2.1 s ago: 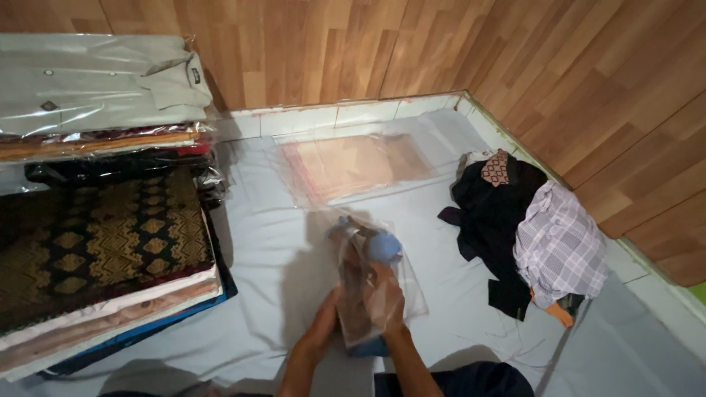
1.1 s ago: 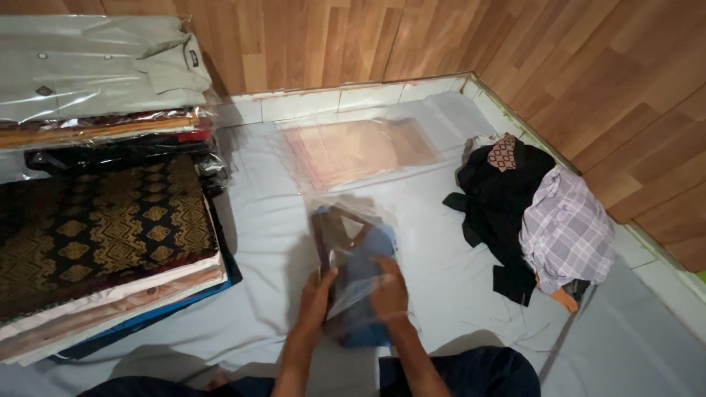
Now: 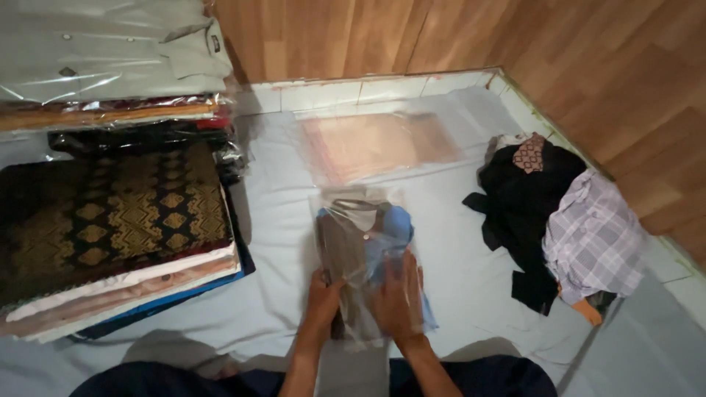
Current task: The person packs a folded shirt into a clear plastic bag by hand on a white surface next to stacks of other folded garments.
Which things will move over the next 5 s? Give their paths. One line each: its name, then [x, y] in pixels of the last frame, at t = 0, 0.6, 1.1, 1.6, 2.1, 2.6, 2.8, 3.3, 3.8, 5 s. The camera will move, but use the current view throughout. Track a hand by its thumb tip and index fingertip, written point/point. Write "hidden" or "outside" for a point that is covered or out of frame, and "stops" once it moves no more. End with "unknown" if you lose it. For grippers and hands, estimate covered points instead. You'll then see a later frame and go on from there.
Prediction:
folded blue and brown striped shirt: [370, 267] [377, 269] [380, 269] [378, 267] [391, 260] [376, 263] [377, 263] [382, 256] [383, 256] [389, 251]
clear plastic bag: [367, 265] [376, 266] [378, 267] [377, 268] [391, 261] [375, 263] [378, 265] [383, 259] [385, 258] [391, 251]
left hand: [342, 277]/[337, 272] [334, 275]/[331, 264] [331, 276]/[327, 263] [332, 276]/[323, 265] [309, 259]/[296, 253] [411, 363]/[406, 334] [409, 344]/[412, 301] [408, 313]/[406, 284] [413, 307]/[404, 280] [404, 265]/[385, 251]
right hand: [378, 282]/[400, 252] [341, 347]/[345, 300] [358, 340]/[355, 301] [357, 329]/[352, 299] [420, 351]/[399, 343] [426, 299]/[425, 301] [433, 299]/[428, 304] [438, 297]/[431, 301] [443, 299]/[431, 300] [433, 284]/[425, 285]

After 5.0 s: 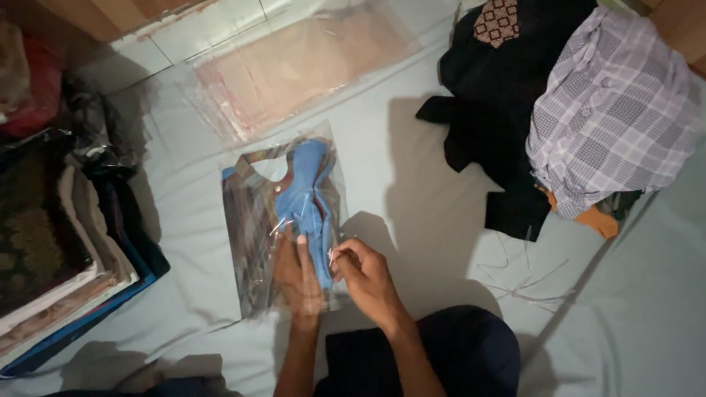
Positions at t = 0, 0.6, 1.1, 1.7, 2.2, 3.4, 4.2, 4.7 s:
folded blue and brown striped shirt: [281, 227] [280, 225] [292, 227] [289, 221] [296, 222] [294, 239] stops
clear plastic bag: [285, 226] [283, 223] [293, 227] [289, 221] [296, 222] [294, 239] stops
left hand: [301, 241]/[289, 223] [301, 219]/[286, 202] [317, 228]/[302, 210] [336, 224]/[324, 199] [341, 184]/[330, 161] [335, 230]/[326, 202] [339, 266]/[312, 236] [340, 277]/[307, 245]
right hand: [339, 258]/[329, 262] [336, 255]/[330, 261] [316, 307]/[304, 280] [291, 279]/[296, 281] [305, 274]/[311, 281] [305, 301]/[317, 306] [365, 267]/[366, 257] [374, 277]/[367, 292]

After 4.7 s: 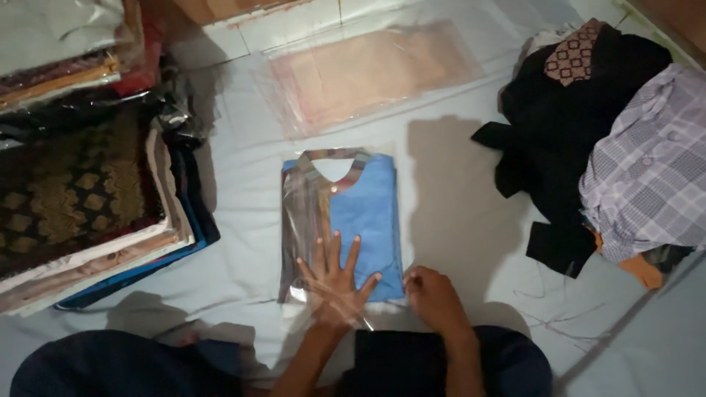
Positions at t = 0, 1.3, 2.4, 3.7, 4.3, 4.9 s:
left hand: [381, 274]/[357, 238] [390, 288]/[379, 252] [371, 281]/[343, 242] [385, 297]/[357, 258] [376, 360]/[353, 303] [412, 247]/[392, 232]
right hand: [413, 280]/[404, 294] [396, 276]/[400, 286] [390, 277]/[396, 284] [395, 271]/[397, 288] [396, 273]/[400, 286] [389, 268]/[387, 270]

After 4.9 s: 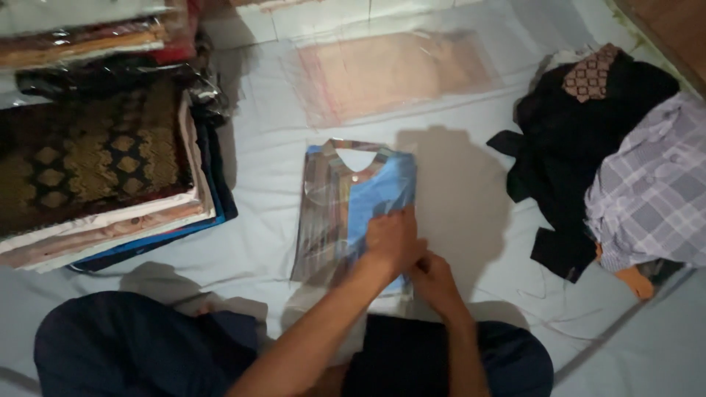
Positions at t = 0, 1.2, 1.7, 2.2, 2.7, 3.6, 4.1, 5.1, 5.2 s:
folded blue and brown striped shirt: [355, 215] [363, 215] [359, 213] [359, 211] [358, 210] [365, 199] [363, 199] [358, 206] [359, 205]
clear plastic bag: [355, 222] [363, 222] [359, 219] [359, 217] [358, 217] [365, 204] [363, 204] [358, 210] [359, 209]
left hand: [427, 240]/[408, 225] [321, 208]/[323, 197] [302, 228]/[296, 212] [329, 288]/[317, 246] [378, 290]/[381, 255] [385, 182]/[366, 159] [375, 169]/[352, 153] [377, 222]/[354, 190] [377, 228]/[352, 196]
right hand: [405, 258]/[401, 260] [415, 247]/[423, 233] [407, 252]/[422, 228] [375, 294]/[360, 261] [368, 277]/[364, 267] [369, 250]/[364, 247] [361, 253]/[358, 253] [360, 260]/[356, 255] [359, 265]/[356, 254]

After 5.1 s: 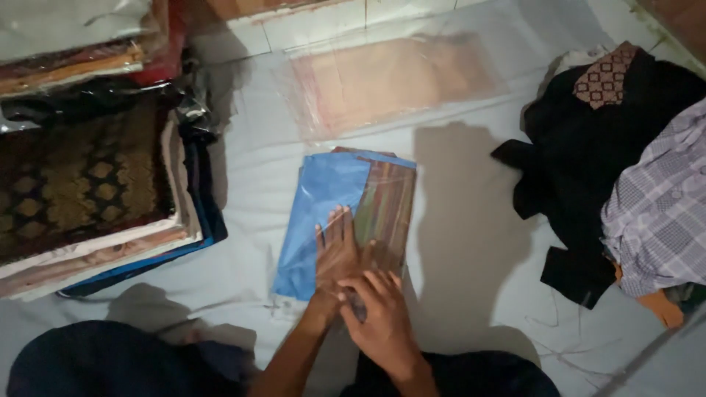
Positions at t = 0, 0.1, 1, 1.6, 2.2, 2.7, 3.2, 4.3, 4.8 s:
folded blue and brown striped shirt: [347, 228] [348, 227] [342, 233] [344, 229] [344, 228] [342, 230] [341, 229] [337, 219] [335, 217]
clear plastic bag: [347, 233] [348, 232] [342, 240] [343, 236] [344, 237] [341, 238] [341, 236] [336, 227] [334, 227]
left hand: [371, 242]/[346, 208] [371, 248]/[344, 215] [375, 310]/[364, 258] [369, 309]/[366, 253] [374, 302]/[365, 254] [348, 366]/[349, 306] [267, 264]/[262, 252] [275, 274]/[256, 289] [266, 278]/[264, 280]
right hand: [342, 293]/[340, 287] [343, 297]/[340, 285] [405, 280]/[399, 286] [403, 280]/[403, 287] [405, 280]/[403, 285] [405, 272]/[405, 279] [393, 284]/[400, 280] [396, 284]/[407, 266] [397, 297]/[400, 281]

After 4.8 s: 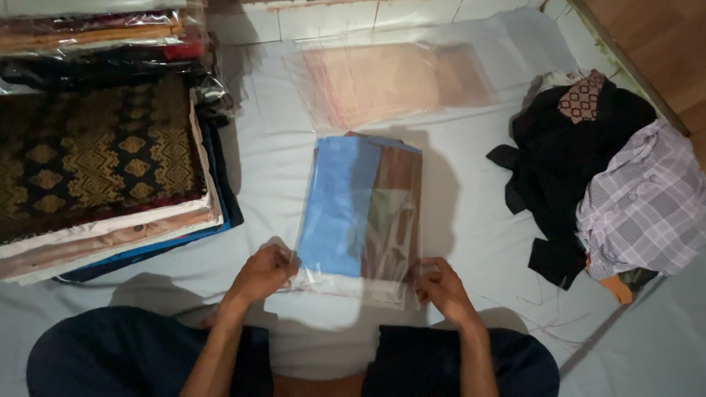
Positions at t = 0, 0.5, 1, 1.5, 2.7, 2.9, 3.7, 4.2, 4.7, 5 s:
folded blue and brown striped shirt: [362, 206] [361, 207] [362, 207] [362, 208] [364, 208] [365, 209] [365, 222] [363, 222] [366, 220] [370, 222]
clear plastic bag: [361, 215] [360, 216] [362, 216] [361, 217] [364, 217] [365, 218] [364, 228] [363, 227] [365, 226] [370, 228]
left hand: [296, 262]/[291, 265] [289, 268]/[288, 271] [290, 261]/[289, 264] [288, 267]/[290, 261] [299, 259]/[291, 250] [299, 262]/[294, 252] [342, 263]/[336, 236] [386, 215]/[371, 185] [380, 208]/[368, 183] [365, 237]/[363, 209]
right hand: [418, 281]/[418, 266] [421, 285]/[419, 271] [432, 292]/[427, 292] [425, 294]/[420, 295] [429, 284]/[421, 280] [425, 288]/[418, 285] [420, 291]/[406, 276] [416, 287]/[406, 277] stops

